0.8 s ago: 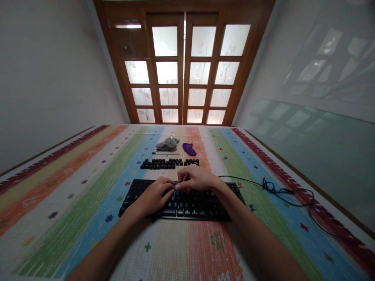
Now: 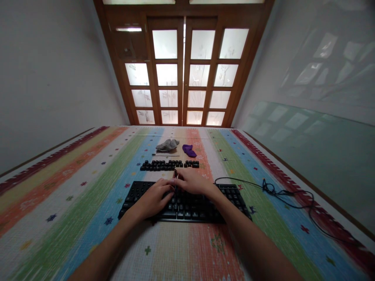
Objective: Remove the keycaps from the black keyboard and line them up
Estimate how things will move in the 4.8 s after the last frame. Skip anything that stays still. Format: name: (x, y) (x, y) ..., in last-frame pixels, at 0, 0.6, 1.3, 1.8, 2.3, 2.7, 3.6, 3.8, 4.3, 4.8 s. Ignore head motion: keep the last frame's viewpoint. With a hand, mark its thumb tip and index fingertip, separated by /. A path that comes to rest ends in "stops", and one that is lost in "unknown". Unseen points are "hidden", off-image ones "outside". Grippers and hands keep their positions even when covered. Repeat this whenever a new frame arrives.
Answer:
wire keycap puller: (176, 176) (179, 175) (181, 169) (184, 166) (192, 161) (197, 158) (194, 160) (194, 159) (194, 159) (197, 177)
black keycap: hidden hidden (180, 186) (177, 189) (177, 176) (179, 172) (178, 170) (177, 169) (175, 169) (172, 169)
left hand: (173, 193)/(177, 195) (174, 193)/(177, 194) (177, 193)/(177, 188) (178, 192)/(175, 190) (177, 178)/(176, 177) (177, 174)/(178, 175) (176, 170)/(177, 172) (176, 169)/(177, 171) (177, 169)/(178, 168) (175, 183)/(177, 185)
right hand: (171, 181)/(175, 183) (174, 174)/(178, 180) (175, 171)/(179, 177) (176, 169)/(181, 175) (185, 161)/(190, 168) (191, 158)/(194, 164) (188, 161)/(194, 167) (188, 161)/(193, 167) (188, 162)/(191, 168) (189, 179)/(189, 183)

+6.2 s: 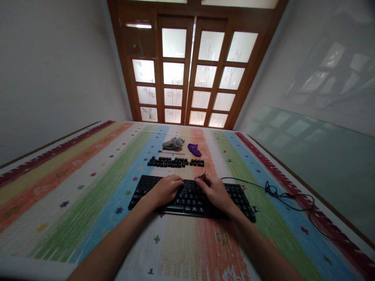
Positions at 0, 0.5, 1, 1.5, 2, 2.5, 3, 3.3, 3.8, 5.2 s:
wire keycap puller: (202, 177) (199, 174) (206, 175) (206, 175) (212, 174) (213, 174) (211, 175) stops
black keycap: hidden hidden hidden (191, 186) (190, 170) (188, 166) (188, 166) (187, 165) (184, 165) (184, 165)
left hand: (178, 187)/(186, 188) (178, 187)/(186, 188) (184, 188)/(189, 182) (190, 189)/(189, 186) (188, 173)/(188, 172) (187, 169)/(187, 169) (187, 168)/(187, 169) (186, 167)/(186, 167) (183, 168)/(184, 165) (182, 166)/(184, 166)
right hand: (196, 179)/(195, 183) (194, 174)/(195, 180) (202, 173)/(201, 179) (202, 175)/(200, 179) (207, 173)/(205, 177) (209, 174)/(206, 178) (207, 175)/(204, 179) (207, 175)/(205, 180) (207, 175)/(205, 181) (204, 178)/(204, 183)

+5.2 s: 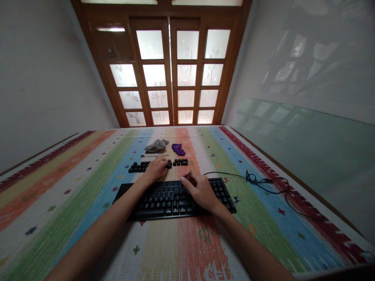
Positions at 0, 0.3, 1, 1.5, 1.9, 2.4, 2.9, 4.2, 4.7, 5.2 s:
wire keycap puller: (188, 176) (189, 176) (187, 177) (187, 177) (184, 178) (177, 182) (180, 173) (188, 173) (191, 171) (196, 168)
black keycap: hidden hidden hidden hidden hidden hidden hidden (173, 187) (176, 185) (173, 169)
left hand: (165, 168)/(167, 168) (165, 168)/(167, 168) (166, 169)/(167, 168) (165, 168)/(167, 168) (169, 183)/(168, 184) (169, 187)/(170, 187) (169, 187)/(170, 186) (174, 190)/(173, 185) (176, 187)/(173, 184) (174, 172)/(168, 169)
right hand: (181, 178)/(182, 183) (181, 179)/(183, 184) (180, 181)/(182, 186) (180, 181)/(181, 186) (177, 182)/(179, 187) (170, 186)/(173, 190) (175, 177)/(178, 183) (185, 170)/(182, 174) (187, 169)/(185, 176) (194, 164)/(190, 169)

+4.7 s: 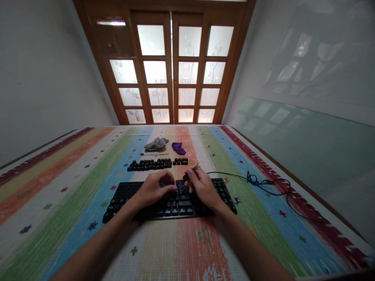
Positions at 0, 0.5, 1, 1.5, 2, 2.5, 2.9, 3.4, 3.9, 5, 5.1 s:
wire keycap puller: (192, 171) (197, 168) (195, 169) (195, 169) (194, 170) (196, 169) (192, 172) (183, 180) (193, 170) stops
black keycap: (176, 185) (173, 168) (176, 173) (174, 168) stops
left hand: (176, 187)/(173, 184) (174, 171)/(168, 168) (175, 174)/(176, 177) (174, 170)/(175, 171) (174, 167)/(175, 169) (171, 166)/(172, 166) (168, 184)/(170, 186) (168, 189)/(171, 189) (168, 190)/(170, 189) (178, 190)/(175, 184) (178, 189)/(175, 184)
right hand: (188, 169)/(186, 176) (195, 164)/(191, 169) (193, 165)/(189, 170) (191, 166)/(188, 171) (191, 166)/(188, 172) (191, 167)/(190, 173) (186, 174)/(188, 182) (177, 184)/(181, 189) (187, 171)/(190, 179) (189, 172)/(186, 174) (190, 171)/(186, 174)

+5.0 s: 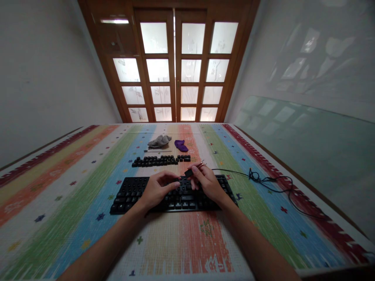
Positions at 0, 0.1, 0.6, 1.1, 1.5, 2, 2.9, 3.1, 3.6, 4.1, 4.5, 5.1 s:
wire keycap puller: (195, 169) (196, 168) (195, 168) (200, 164) (202, 164) (201, 164) (198, 166) stops
black keycap: (180, 181) (181, 181) (180, 180) (179, 171) (183, 165) (181, 170) (181, 164) stops
left hand: (181, 185)/(178, 180) (181, 184)/(178, 179) (180, 183)/(179, 179) (180, 174)/(179, 171) (186, 166)/(185, 165) (182, 172)/(183, 173) (181, 166)/(181, 165) (181, 166)/(181, 165) (179, 165)/(180, 167) (179, 163)/(180, 165) stops
right hand: (192, 167)/(188, 170) (193, 167)/(189, 170) (192, 167)/(189, 172) (198, 162)/(195, 164) (199, 161)/(196, 165) (198, 162)/(194, 165) (194, 164)/(191, 168) (194, 165)/(191, 169) stops

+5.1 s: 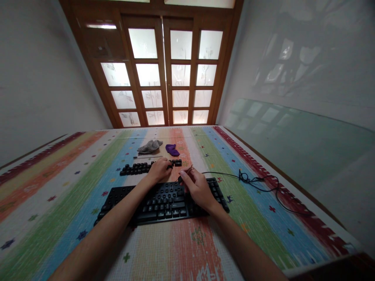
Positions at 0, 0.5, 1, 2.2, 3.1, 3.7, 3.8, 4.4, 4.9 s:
wire keycap puller: (186, 173) (185, 173) (191, 169) (189, 173) (184, 190) stops
left hand: (170, 168)/(171, 169) (170, 169)/(171, 169) (165, 169)/(167, 167) (177, 195)/(178, 198) (179, 196)/(178, 197) stops
right hand: (181, 172)/(179, 177) (180, 173)/(179, 178) (186, 168)/(185, 172) (183, 174)/(189, 184) (184, 196)/(187, 199) (184, 194)/(185, 196) stops

